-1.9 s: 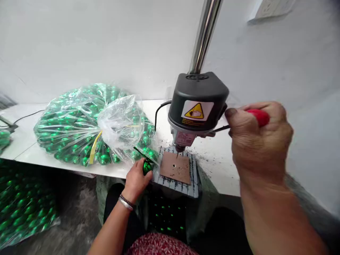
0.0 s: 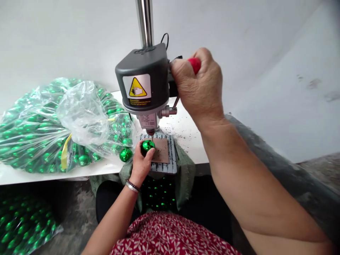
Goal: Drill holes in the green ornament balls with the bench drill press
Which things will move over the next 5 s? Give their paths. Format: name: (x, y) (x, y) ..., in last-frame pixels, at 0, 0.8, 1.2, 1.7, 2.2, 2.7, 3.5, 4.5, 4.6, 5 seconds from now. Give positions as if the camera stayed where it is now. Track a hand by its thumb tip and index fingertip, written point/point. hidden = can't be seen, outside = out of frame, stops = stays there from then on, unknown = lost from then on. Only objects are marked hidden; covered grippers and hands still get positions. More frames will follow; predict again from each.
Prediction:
green ornament ball: (148, 148) (153, 148) (155, 149) (156, 147) (155, 148) (155, 148) (155, 148) (155, 149) (155, 152) (155, 208)
drill press lever with red knob: (192, 66) (194, 65) (195, 66) (196, 66) (197, 66) (200, 98) (194, 132) (198, 87) (196, 78) (199, 78)
left hand: (152, 148)/(146, 142) (155, 153)/(151, 140) (158, 152)/(154, 142) (161, 151)/(153, 139) (159, 151)/(154, 142) (160, 151)/(155, 142) (160, 151)/(155, 142) (160, 152)/(154, 144) (160, 155)/(155, 146) (136, 158)/(137, 152)
right hand: (171, 60)/(192, 72) (171, 60)/(191, 70) (173, 61)/(192, 71) (176, 63)/(192, 72) (176, 64)/(193, 72) (179, 90)/(190, 100) (179, 124)/(182, 130) (180, 86)/(186, 94) (179, 75)/(188, 82) (179, 78)/(189, 82)

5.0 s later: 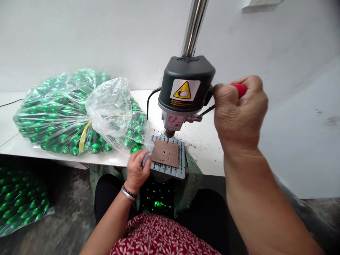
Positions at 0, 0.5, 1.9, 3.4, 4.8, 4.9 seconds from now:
green ornament ball: (137, 151) (153, 157) (159, 147) (166, 149) (163, 155) (165, 165)
drill press lever with red knob: (237, 91) (238, 90) (236, 91) (230, 127) (237, 95) (236, 94)
left hand: (147, 155)/(148, 150) (157, 162)/(149, 148) (161, 149)/(158, 139) (168, 156)/(167, 143) (164, 163)/(166, 149) (163, 163)/(167, 155)
right hand: (215, 87)/(228, 93) (217, 84)/(225, 94) (215, 84)/(227, 92) (215, 120)/(219, 127) (216, 85)/(225, 94) (214, 87)/(226, 94)

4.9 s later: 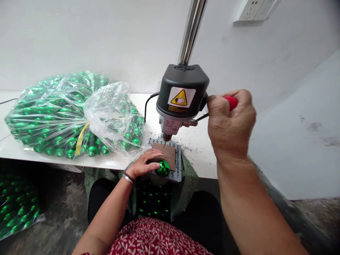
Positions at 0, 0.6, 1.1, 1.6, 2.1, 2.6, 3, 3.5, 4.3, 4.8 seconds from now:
green ornament ball: hidden hidden (142, 151) (163, 157) (165, 152) (170, 149) (171, 148) (172, 151) (164, 150) (163, 152)
drill press lever with red knob: (228, 103) (229, 104) (229, 103) (229, 104) (229, 103) (230, 104) (230, 98) (229, 95) (222, 134) (216, 143)
left hand: (161, 167)/(164, 159) (139, 145)/(136, 141) (140, 151)/(136, 141) (160, 163)/(154, 151) (157, 160)/(154, 149) (161, 157)/(163, 148) (161, 153)/(158, 144) (163, 159)/(166, 146) stops
right hand: (209, 96)/(220, 103) (212, 96)/(217, 104) (209, 95)/(216, 104) (209, 93)/(217, 104) (211, 96)/(219, 105) (212, 97)/(218, 105) (212, 88)/(226, 101) (209, 87)/(222, 98) (208, 125)/(212, 133) (205, 133)/(208, 138)

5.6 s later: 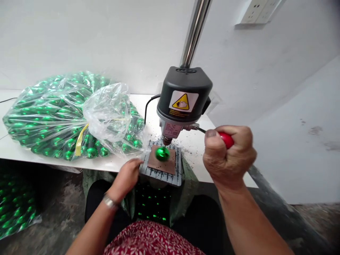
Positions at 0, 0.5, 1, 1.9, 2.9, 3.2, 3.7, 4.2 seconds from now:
green ornament ball: (163, 154) (163, 154) (163, 154) (163, 154) (163, 151) (171, 156) (169, 203) (168, 209)
drill press lever with red knob: (224, 140) (224, 90) (229, 94) stops
left hand: (138, 168)/(146, 167) (117, 184)/(122, 181) (114, 194)/(119, 190) (136, 137)/(135, 132) (144, 168)/(151, 164) (148, 178)/(155, 174) (172, 216)/(165, 183) (172, 219)/(165, 187)
right hand: (211, 132)/(211, 138) (234, 70)/(209, 95) (205, 91)/(197, 96) (211, 94)/(204, 98) (157, 154)/(160, 144) (165, 156)/(170, 149) (178, 194)/(162, 189) (162, 212)/(169, 188)

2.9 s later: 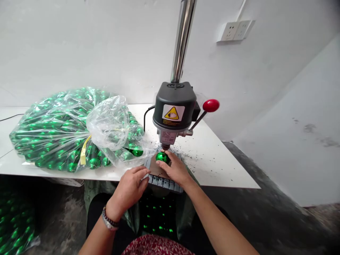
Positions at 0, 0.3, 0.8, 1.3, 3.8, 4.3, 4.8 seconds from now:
green ornament ball: (163, 159) (170, 163) (171, 209) (170, 215) hidden hidden hidden
clear plastic bag of green balls with yellow tie: (80, 130) (80, 130) (80, 130) (80, 130) (97, 129) (92, 130) (85, 131)
left hand: (145, 176)/(152, 172) (150, 186)/(157, 183) (175, 224)/(167, 191) (177, 227)/(167, 196) (67, 148)/(61, 146) (56, 146)/(55, 145) (109, 129)/(105, 117)
right hand: (158, 162)/(160, 152) (165, 163)/(169, 156) (180, 200)/(165, 197) (166, 221)/(171, 196) (108, 109)/(111, 106) (91, 122)/(95, 117) (132, 160)/(133, 147)

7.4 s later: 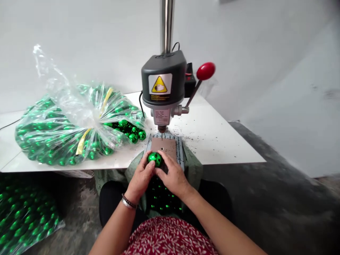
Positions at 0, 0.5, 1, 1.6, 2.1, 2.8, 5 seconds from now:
green ornament ball: (155, 160) (158, 158) (156, 146) (158, 146) (155, 144) (161, 144) (164, 145)
drill press lever with red knob: (206, 71) (206, 71) (206, 71) (206, 71) (206, 71) (206, 71) (198, 69)
left hand: (154, 161)/(153, 151) (160, 163)/(156, 150) (160, 146)/(158, 142) (162, 148)/(157, 141) (157, 143)/(152, 139) (165, 148)/(162, 139) (166, 152)/(163, 140)
right hand: (154, 166)/(156, 152) (159, 157)/(158, 152) (179, 152)/(175, 154) (174, 153)/(175, 143) (174, 152)/(175, 144) (174, 153)/(176, 144) (193, 38)/(194, 69)

